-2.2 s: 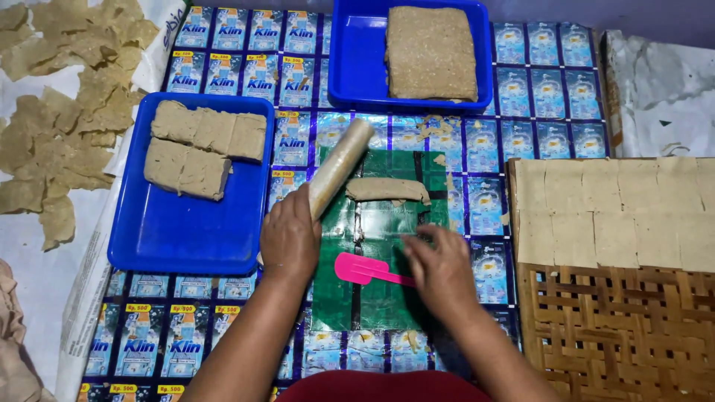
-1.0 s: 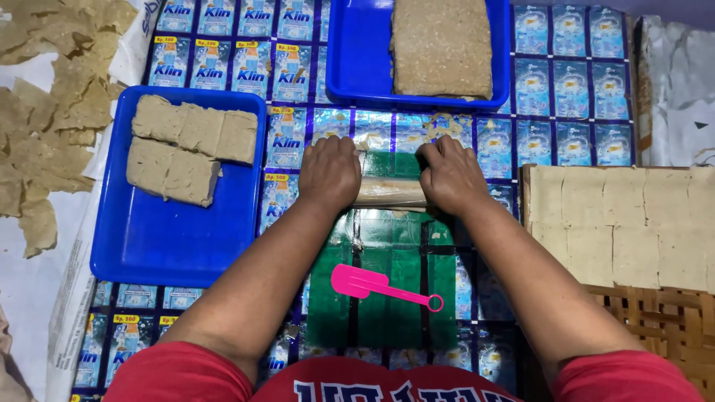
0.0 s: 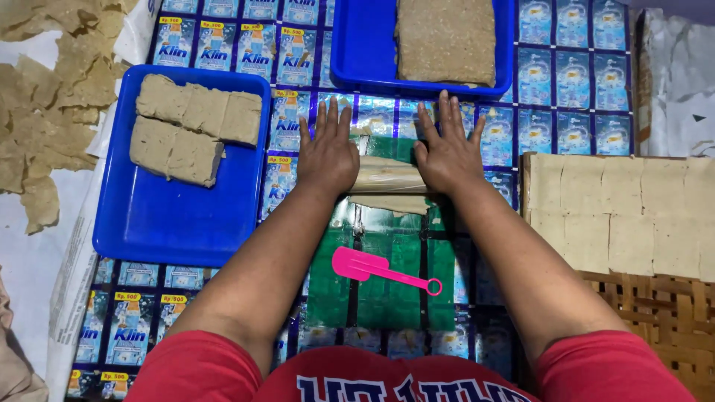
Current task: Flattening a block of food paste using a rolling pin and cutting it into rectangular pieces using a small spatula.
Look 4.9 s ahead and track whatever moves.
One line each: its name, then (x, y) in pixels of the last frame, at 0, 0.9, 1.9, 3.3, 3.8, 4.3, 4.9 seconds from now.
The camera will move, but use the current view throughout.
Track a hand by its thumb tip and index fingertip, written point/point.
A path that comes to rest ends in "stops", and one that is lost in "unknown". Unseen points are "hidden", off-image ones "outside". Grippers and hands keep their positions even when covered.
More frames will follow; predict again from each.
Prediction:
plastic-wrapped rolling pin: (390, 180) (385, 201) (384, 185) (389, 180) (384, 208) (386, 229) (350, 185)
small pink spatula: (382, 271) (382, 271) (382, 271) (382, 271) (382, 271) (382, 271) (382, 294)
left hand: (351, 142)/(348, 106) (353, 198)/(344, 169) (350, 166)/(339, 127) (355, 148)/(341, 108) (352, 221)/(346, 187) (359, 260)/(348, 221) (340, 227)/(314, 208)
right hand: (418, 143)/(422, 102) (411, 197)/(436, 158) (406, 164)/(422, 125) (410, 142)/(429, 103) (412, 213)/(433, 175) (414, 259)/(438, 219) (385, 305)/(383, 280)

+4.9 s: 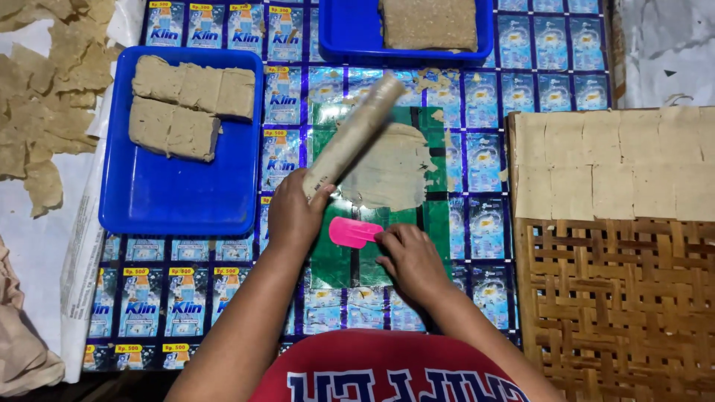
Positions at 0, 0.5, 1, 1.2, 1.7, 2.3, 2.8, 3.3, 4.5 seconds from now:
plastic-wrapped rolling pin: (343, 150) (306, 160) (307, 161) (307, 160) (308, 158) stops
small pink spatula: (378, 236) (407, 249) (422, 226) (421, 217) (421, 188) (394, 197) (365, 219) (364, 192) (474, 144)
left hand: (335, 190)/(309, 174) (319, 215)/(296, 183) (319, 217)/(298, 186) stops
right hand: (381, 260)/(378, 236) (408, 260)/(419, 257) (418, 233)/(430, 229) (418, 223)/(428, 219) (417, 196)/(428, 194) (392, 202)/(403, 199) (365, 227)/(375, 223) (364, 200)/(376, 198) (465, 145)/(466, 144)

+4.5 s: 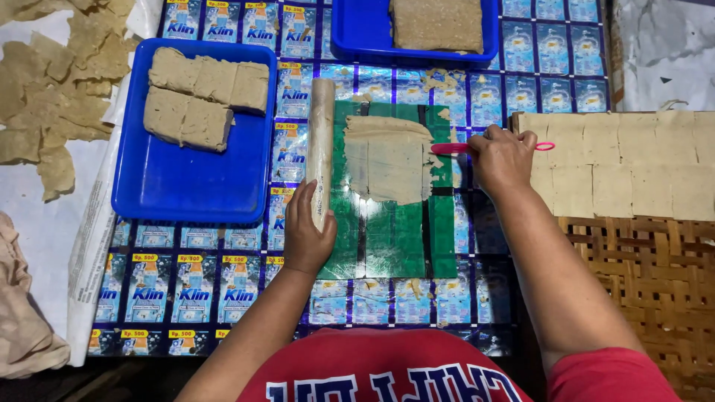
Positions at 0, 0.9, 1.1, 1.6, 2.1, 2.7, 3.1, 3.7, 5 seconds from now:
small pink spatula: (480, 147) (424, 144) (412, 145) (497, 180) (454, 184) (415, 188) (450, 227) (440, 216) (447, 184)
right hand: (471, 149)/(471, 148) (413, 150)/(413, 147) (399, 153)/(401, 147) (486, 185)/(485, 181) (443, 189)/(443, 186) (403, 193)/(412, 190) (444, 221)/(451, 231) (438, 224)/(446, 227) (443, 189)/(449, 195)

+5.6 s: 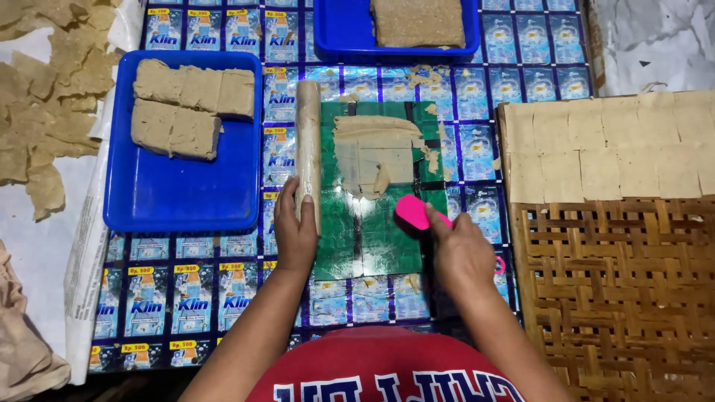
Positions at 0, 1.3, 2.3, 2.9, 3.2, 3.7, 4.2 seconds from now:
small pink spatula: (438, 229) (451, 176) (456, 183) stops
thin rectangular piece of paste: (389, 165) (391, 159) (437, 204) (548, 206) (548, 225) stops
left hand: (311, 201)/(298, 178) (396, 163)/(392, 154) (418, 182)/(427, 172) (452, 249)/(453, 226) (455, 250)/(457, 228) (457, 249)/(459, 230) (454, 246)/(454, 223)
right hand: (439, 237)/(423, 209) (449, 176)/(437, 170) (485, 200)/(452, 194) (565, 220)/(565, 211) (562, 246)/(566, 230) (568, 246)/(567, 231) (545, 225)/(546, 207)

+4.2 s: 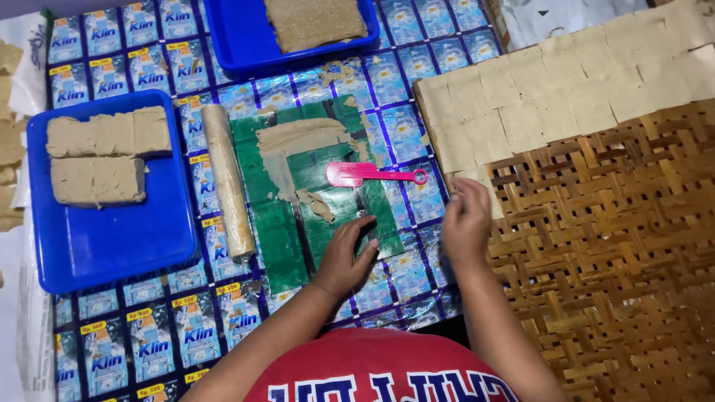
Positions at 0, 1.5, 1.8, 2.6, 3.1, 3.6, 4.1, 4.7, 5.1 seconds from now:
small pink spatula: (373, 174) (300, 161) (337, 162) (339, 147) (282, 161) (295, 169) (342, 120) (332, 140) (322, 151)
strip of beige food paste: (302, 137) (302, 137) (285, 142) (289, 138) (293, 138) (298, 136) (292, 132) (271, 131) (256, 124)
left hand: (372, 240)/(370, 218) (291, 257)/(279, 235) (287, 253)/(273, 231) (273, 152)/(277, 138) (259, 156)/(248, 127) (236, 155)/(233, 139) (294, 145)/(275, 116) (284, 165)/(293, 140) (290, 171)/(288, 137)
right hand: (458, 197)/(454, 180) (310, 167)/(293, 157) (339, 170)/(342, 167) (338, 158)/(341, 155) (284, 175)/(293, 168) (302, 177)/(308, 170) (356, 126)/(348, 117) (352, 153)/(331, 139) (339, 173)/(316, 147)

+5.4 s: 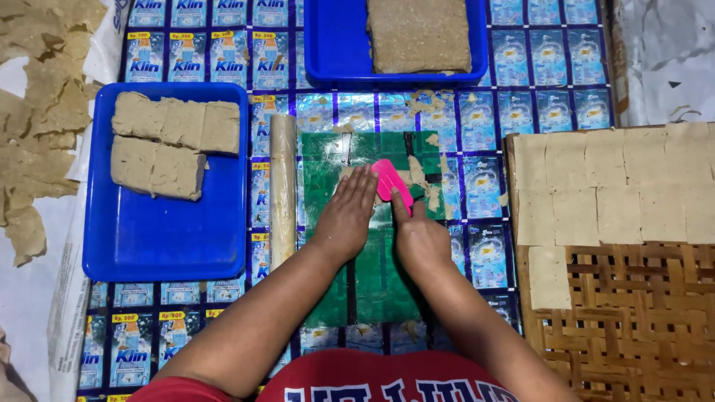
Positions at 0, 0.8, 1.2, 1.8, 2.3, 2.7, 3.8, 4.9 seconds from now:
plastic-wrapped rolling pin: (283, 192) (286, 191) (291, 219) (364, 180) (364, 186) (360, 190) (364, 197) (365, 202)
small pink spatula: (401, 195) (374, 276) (364, 281) stops
left hand: (363, 207)/(373, 171) (290, 224)/(263, 187) (280, 249)/(275, 202) (336, 152)/(326, 161) (323, 157)/(321, 154) (324, 174)/(317, 148) (327, 171)/(319, 142) (335, 186)/(325, 159)
right hand: (409, 226)/(398, 190) (378, 284)/(367, 263) (375, 174)/(374, 138) (389, 149)/(398, 158) (394, 156)/(390, 133) (384, 171)/(397, 137) (382, 167)/(389, 132) (384, 185)/(401, 154)

